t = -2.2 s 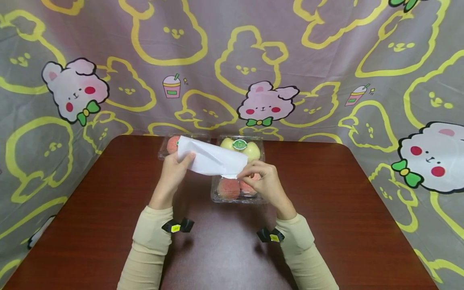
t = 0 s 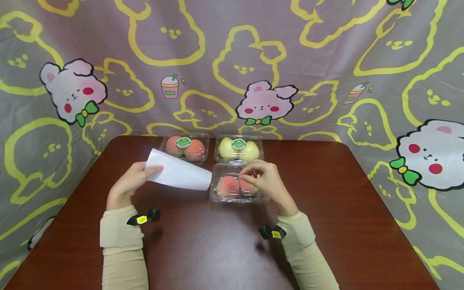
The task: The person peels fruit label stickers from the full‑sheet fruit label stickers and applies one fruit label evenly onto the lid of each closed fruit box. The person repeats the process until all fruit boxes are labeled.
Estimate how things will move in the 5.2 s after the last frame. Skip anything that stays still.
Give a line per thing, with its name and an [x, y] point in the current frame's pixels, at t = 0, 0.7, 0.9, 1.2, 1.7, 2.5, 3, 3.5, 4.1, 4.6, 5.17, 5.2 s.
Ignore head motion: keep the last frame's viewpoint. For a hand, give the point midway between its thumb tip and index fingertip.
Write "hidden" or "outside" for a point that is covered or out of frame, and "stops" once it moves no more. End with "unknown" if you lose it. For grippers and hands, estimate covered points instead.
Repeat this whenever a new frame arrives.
white sticker backing sheet: [179, 172] [181, 183] [180, 183] stops
green oval fruit label: hidden hidden hidden hidden hidden [246, 170] [245, 175] [242, 178] stops
left hand: [162, 169] [160, 183] [158, 188] [155, 190] [154, 181] [186, 175] [207, 180] [212, 182] stops
right hand: [241, 177] [243, 175] [243, 175] [244, 175] [245, 174] [252, 171] [249, 173] [245, 175] stops

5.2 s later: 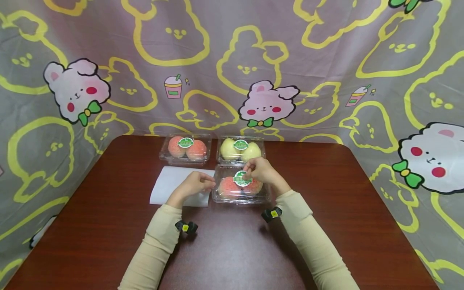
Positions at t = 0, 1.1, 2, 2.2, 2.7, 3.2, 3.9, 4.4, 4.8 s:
right hand: [245, 177] [244, 179] [246, 179] [248, 175] [238, 180] [238, 185] [240, 191] [246, 190] [245, 186]

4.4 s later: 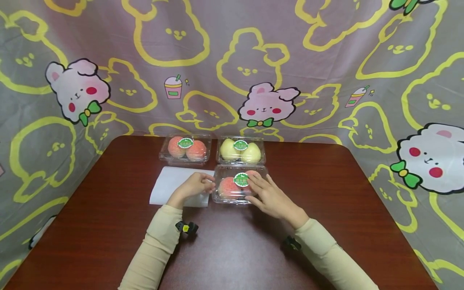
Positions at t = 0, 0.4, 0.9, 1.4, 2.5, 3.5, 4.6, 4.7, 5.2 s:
green oval fruit label: [242, 180] [242, 180] [242, 180] [242, 180] [242, 180] [247, 180] [267, 180] stops
clear plastic box of two peaches: [241, 185] [241, 185] [241, 185] [241, 185] [241, 185] [246, 186] [266, 185] stops
left hand: [213, 182] [214, 183] [214, 183] [213, 183] [213, 183] [218, 184] [238, 185] [240, 185] [242, 189]
right hand: [246, 190] [245, 186] [249, 177] [261, 173] [270, 185] [273, 188] [293, 186] [294, 186] [297, 189]

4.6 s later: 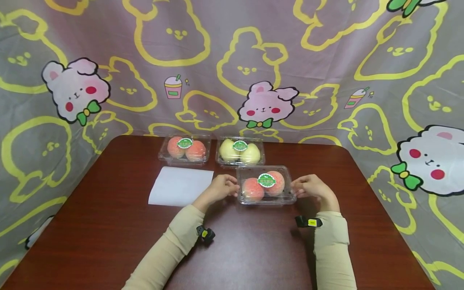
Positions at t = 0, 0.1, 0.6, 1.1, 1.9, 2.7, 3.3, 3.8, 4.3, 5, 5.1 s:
green oval fruit label: [266, 180] [268, 180] [269, 180] [274, 181] [288, 179] [294, 180] [299, 175] [300, 175] [300, 171] [299, 168] [299, 167]
clear plastic box of two peaches: [265, 186] [266, 185] [268, 186] [273, 186] [286, 185] [292, 185] [296, 181] [297, 180] [297, 177] [296, 174] [296, 173]
left hand: [238, 186] [239, 185] [241, 190] [247, 190] [260, 188] [268, 193] [273, 188] [275, 191] [275, 188] stops
right hand: [292, 187] [294, 187] [296, 190] [301, 189] [313, 189] [321, 192] [326, 189] [326, 192] [326, 188] [323, 184] [322, 185]

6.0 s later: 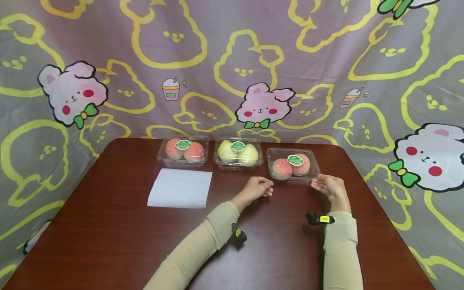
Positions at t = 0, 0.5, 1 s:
left hand: [273, 185] [268, 190] [263, 192]

